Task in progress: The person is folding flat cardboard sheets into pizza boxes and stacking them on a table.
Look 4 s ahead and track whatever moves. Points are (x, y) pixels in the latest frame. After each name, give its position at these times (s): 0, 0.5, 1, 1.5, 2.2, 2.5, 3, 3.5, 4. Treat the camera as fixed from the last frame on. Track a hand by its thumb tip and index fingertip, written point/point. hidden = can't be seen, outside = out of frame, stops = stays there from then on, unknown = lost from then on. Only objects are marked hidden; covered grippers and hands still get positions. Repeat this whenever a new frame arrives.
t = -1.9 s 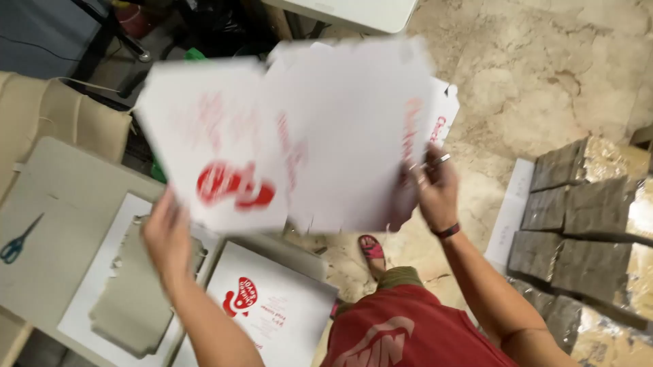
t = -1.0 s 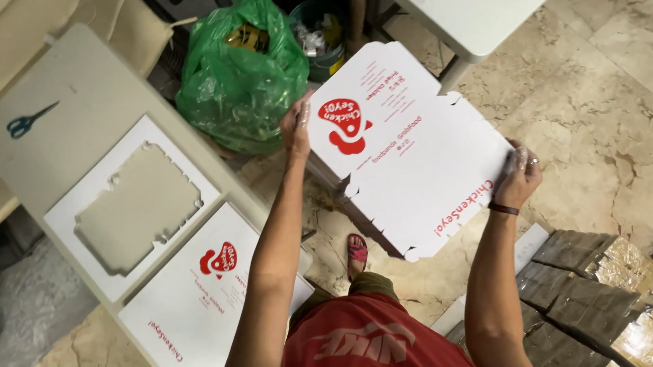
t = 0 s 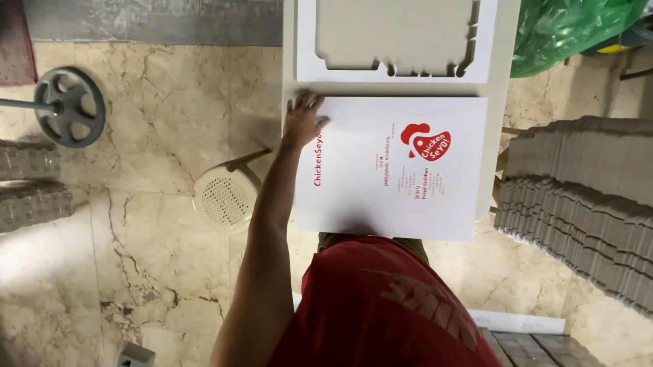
white die-cut printed box blank: (390, 166) (390, 166) (390, 166) (390, 166) (390, 166) (392, 159) (397, 159) (386, 169) (392, 193)
left hand: (328, 120)/(326, 97) (329, 116)/(322, 96) (328, 114)/(319, 98) (330, 112)/(320, 92) (328, 114)/(320, 93) (327, 103)/(322, 94) (333, 109)/(322, 94) (310, 114)/(321, 105) (340, 137)/(340, 121)
right hand: (461, 304)/(461, 302) (450, 256)/(453, 255) (432, 271)/(435, 273) (434, 259)/(437, 260) (427, 262)/(430, 263) (432, 266)/(436, 266) (443, 261)/(447, 260) (461, 228)/(477, 228) (461, 242)/(452, 242)

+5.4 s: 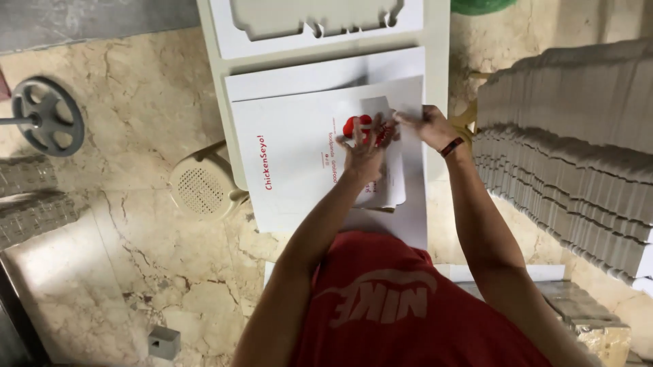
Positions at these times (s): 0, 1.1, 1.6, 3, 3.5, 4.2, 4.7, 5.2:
white die-cut printed box blank: (326, 158) (335, 145) (336, 153) (342, 150) (339, 153) (341, 151) (340, 154) (340, 157)
left hand: (379, 175)/(394, 132) (332, 188)/(357, 165) (330, 199)/(365, 177) (335, 203)/(363, 175) (296, 202)/(324, 199) (293, 197)/(324, 199) (298, 200)/(325, 197) (284, 190)/(320, 196)
right hand: (391, 115)/(400, 125) (413, 226)/(398, 234) (361, 217)/(365, 211) (369, 225)/(367, 221) (321, 216)/(324, 210) (317, 218)/(322, 214) (313, 219)/(317, 210) (321, 220)/(319, 211)

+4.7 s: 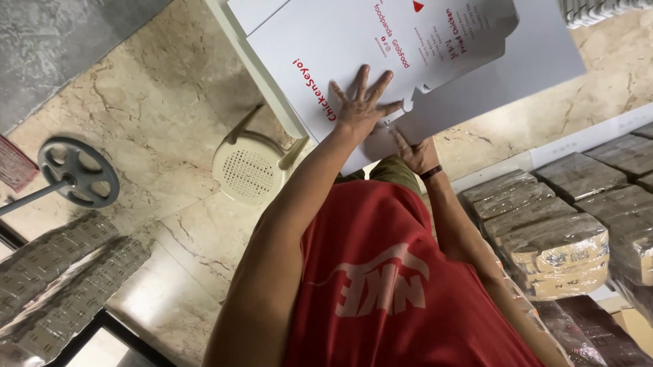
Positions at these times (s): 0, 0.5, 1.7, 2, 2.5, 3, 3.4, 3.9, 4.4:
white die-cut printed box blank: (393, 49) (395, 52) (368, 49) (381, 76) (388, 72) (374, 56) (377, 55) (382, 51) (376, 55)
left hand: (371, 117)/(401, 98) (353, 109)/(396, 99) (319, 118)/(319, 120) (404, 151)/(394, 132) (374, 146)/(373, 142) (459, 82)/(455, 65) (472, 42)/outside (466, 43)/outside (488, 58)/(481, 3)
right hand: (393, 135)/(393, 124) (403, 132)/(393, 127) (476, 110)/(491, 97) outside (514, 52)/(513, 53) outside outside outside (487, 24)/(497, 23)

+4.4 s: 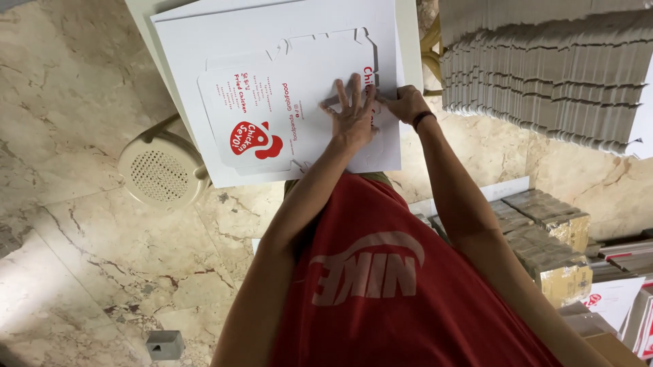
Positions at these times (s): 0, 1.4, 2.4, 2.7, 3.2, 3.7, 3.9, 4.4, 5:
white die-cut printed box blank: (288, 102) (291, 87) (300, 99) (303, 92) (302, 91) (304, 89) (304, 83) (307, 94) (304, 96)
left hand: (375, 130)/(373, 86) (379, 132)/(382, 79) (374, 128)/(392, 86) (367, 141)/(374, 94) (343, 130)/(375, 94) (318, 135)/(304, 109) (257, 160)/(222, 159) (254, 162)/(222, 161) (226, 155)/(191, 149)
right hand: (379, 102)/(389, 103) (398, 136)/(399, 141) (394, 136)/(396, 150) (393, 133)/(387, 145) (377, 141)/(372, 158) (381, 155)/(382, 166) (416, 113)/(420, 115) (394, 67)/(414, 47) (399, 74)/(423, 40)

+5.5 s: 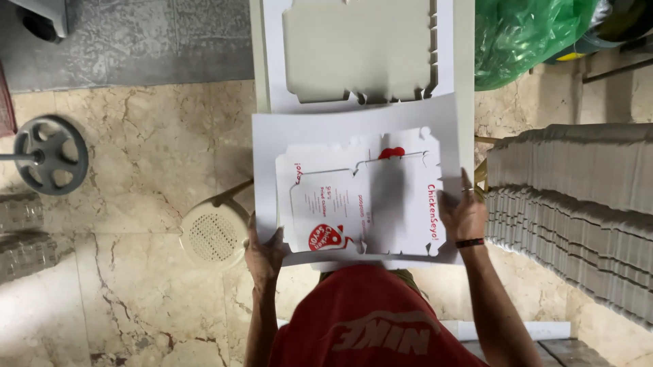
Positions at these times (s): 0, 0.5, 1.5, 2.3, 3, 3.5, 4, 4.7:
white die-cut printed box blank: (362, 209) (362, 209) (362, 209) (366, 211) (389, 232) (580, 212) outside outside
white cardboard offcut frame: (357, 183) (358, 21) (354, 35) (358, 42) stops
left hand: (282, 227)/(255, 211) (277, 73)/(247, 56) (307, 111)/(315, 98) (293, 212)/(276, 198) (321, 246)/(317, 220) (510, 167)/(526, 140) outside outside
right hand: (442, 195)/(463, 172) (455, 22)/outside (407, 99)/(411, 99) (440, 208)/(459, 191) (457, 246)/(462, 241) outside outside outside

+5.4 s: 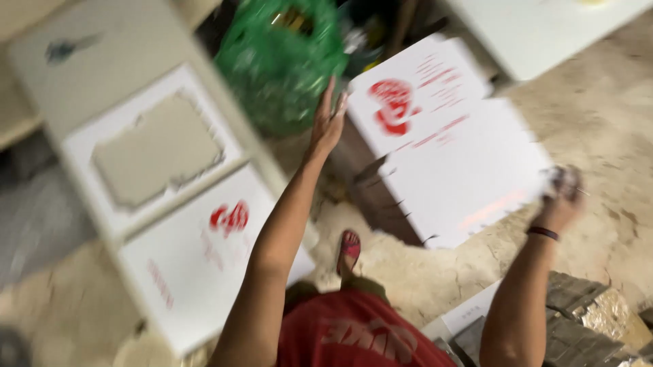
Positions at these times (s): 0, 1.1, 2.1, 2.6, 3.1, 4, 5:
white rectangular printed cardboard sheet: (209, 260) (227, 256) (237, 253) (235, 251) (233, 258) (225, 263) (219, 275)
left hand: (341, 101)/(330, 82) (135, 311)/(133, 306) (136, 256)/(129, 241) (132, 259)/(126, 247) (129, 252)/(126, 244) (173, 235)/(166, 212) (190, 305)/(162, 305)
right hand: (563, 181)/(560, 172) (299, 264)/(303, 261) (303, 262)/(310, 259) (303, 264)/(310, 260) (303, 264)/(309, 260) (270, 278)/(287, 274) (280, 285)/(291, 279)

